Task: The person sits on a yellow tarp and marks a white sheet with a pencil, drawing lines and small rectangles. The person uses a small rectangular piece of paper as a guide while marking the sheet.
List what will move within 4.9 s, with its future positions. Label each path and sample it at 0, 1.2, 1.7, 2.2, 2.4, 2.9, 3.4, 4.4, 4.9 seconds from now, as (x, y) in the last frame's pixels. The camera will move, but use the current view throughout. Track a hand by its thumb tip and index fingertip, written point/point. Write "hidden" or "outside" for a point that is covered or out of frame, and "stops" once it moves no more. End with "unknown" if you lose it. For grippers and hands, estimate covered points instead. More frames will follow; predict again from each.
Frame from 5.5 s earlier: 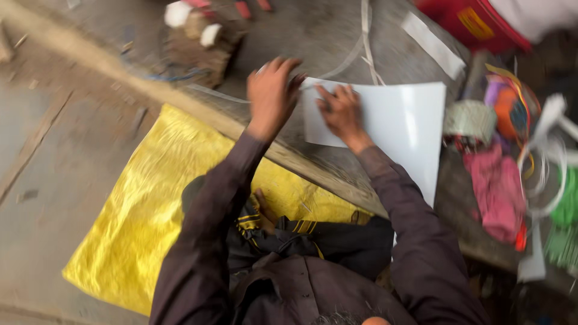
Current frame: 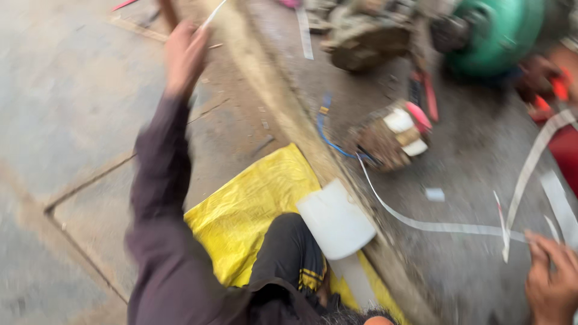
large white notched sheet: (338, 226) (338, 226) (338, 226) (338, 226) (338, 226) (338, 226) (338, 226) (325, 241) (250, 316)
long thin white strip: (433, 227) hidden outside outside outside outside hidden hidden hidden

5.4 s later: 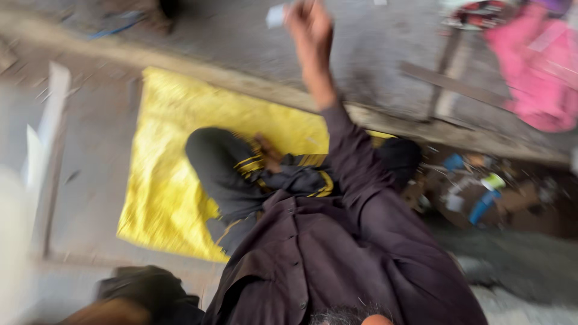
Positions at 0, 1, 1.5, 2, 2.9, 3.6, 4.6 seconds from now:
large white notched sheet: (32, 172) (254, 142) (266, 150) (265, 151) (276, 150) (278, 148) (277, 166)
small rectangular paper piece: (276, 15) (341, 136) hidden hidden hidden hidden (327, 153)
left hand: (113, 240)/(103, 236) (325, 164)/(331, 149) (317, 171)/(325, 161) (308, 174)/(311, 168) (316, 175)/(315, 171) (319, 176)/(315, 174) (245, 195)/(250, 177)
right hand: (296, 15)/(303, 14) (351, 141)/(351, 138) (349, 145)/(349, 142) (339, 160)/(341, 159) (327, 169)/(325, 161) (329, 168)/(328, 159) (334, 152)/(337, 150)

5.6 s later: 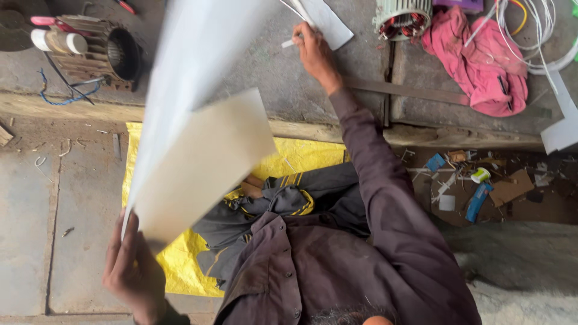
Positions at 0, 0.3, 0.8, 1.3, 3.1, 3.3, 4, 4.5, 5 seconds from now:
large white notched sheet: (194, 126) (195, 170) (260, 81) (274, 84) (323, 68) (337, 77) (344, 77) stops
small rectangular paper piece: (289, 43) (304, 5) (401, 122) (332, 132) hidden (295, 81) (265, 49) (258, 50) (257, 52)
left hand: (135, 234)/(132, 219) (119, 246)/(114, 231) (178, 111)/(164, 79) (208, 83)/(198, 46) (269, 65)/(258, 45) (261, 74)/(246, 52) (264, 83)/(248, 71) (260, 74)/(252, 55) (261, 75)/(249, 53)
right hand: (288, 21)/(288, 17) outside (411, 123)/(408, 120) (340, 136)/(338, 128) (307, 28)/(308, 27) (301, 81)/(300, 77) (272, 47)/(275, 39) (267, 60)/(265, 53) (268, 71)/(263, 55)

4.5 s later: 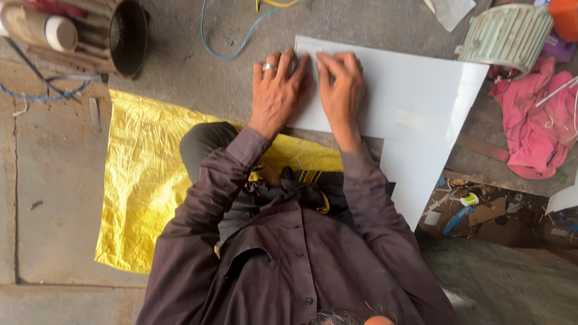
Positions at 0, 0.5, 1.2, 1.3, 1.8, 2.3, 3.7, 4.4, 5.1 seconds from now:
small rectangular paper piece: (310, 46) (308, 47) (308, 49) (308, 49) (308, 50) (308, 50) (306, 55) stops
right hand: (318, 63)/(318, 52) (315, 75)/(315, 54) (315, 78)/(316, 56) (315, 78)/(315, 56) (315, 80)/(315, 57) (313, 80)/(314, 58) (314, 86)/(314, 64) stops

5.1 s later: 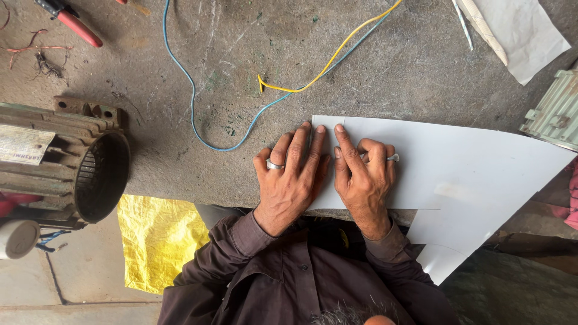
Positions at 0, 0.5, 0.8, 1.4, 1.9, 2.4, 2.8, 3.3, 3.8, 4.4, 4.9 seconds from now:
large white notched sheet: (443, 176) (443, 176) (443, 176) (443, 176) (443, 176) (443, 176) (443, 176) (443, 176) (443, 176) (431, 180) (362, 147)
small rectangular paper piece: (328, 122) (328, 122) (328, 122) (327, 123) (327, 121) (327, 121) (327, 121) (329, 116) (330, 108) (317, 88) hidden
left hand: (325, 156)/(318, 127) (325, 156)/(318, 127) (325, 156)/(319, 128) (325, 157)/(318, 128) (325, 155)/(318, 126) (324, 156)/(319, 127) (323, 157)/(318, 127) (314, 150)/(320, 120) (322, 143)/(320, 108) (307, 125)/(299, 93) (311, 130)/(307, 102)
right hand: (336, 149)/(336, 130) (336, 149)/(336, 130) (335, 150)/(336, 131) (335, 150)/(336, 131) (334, 149)/(336, 129) (335, 149)/(336, 129) (335, 148)/(336, 128) (338, 143)/(337, 124) (334, 129)/(336, 111) (438, 278)/(471, 278) (574, 248)/outside

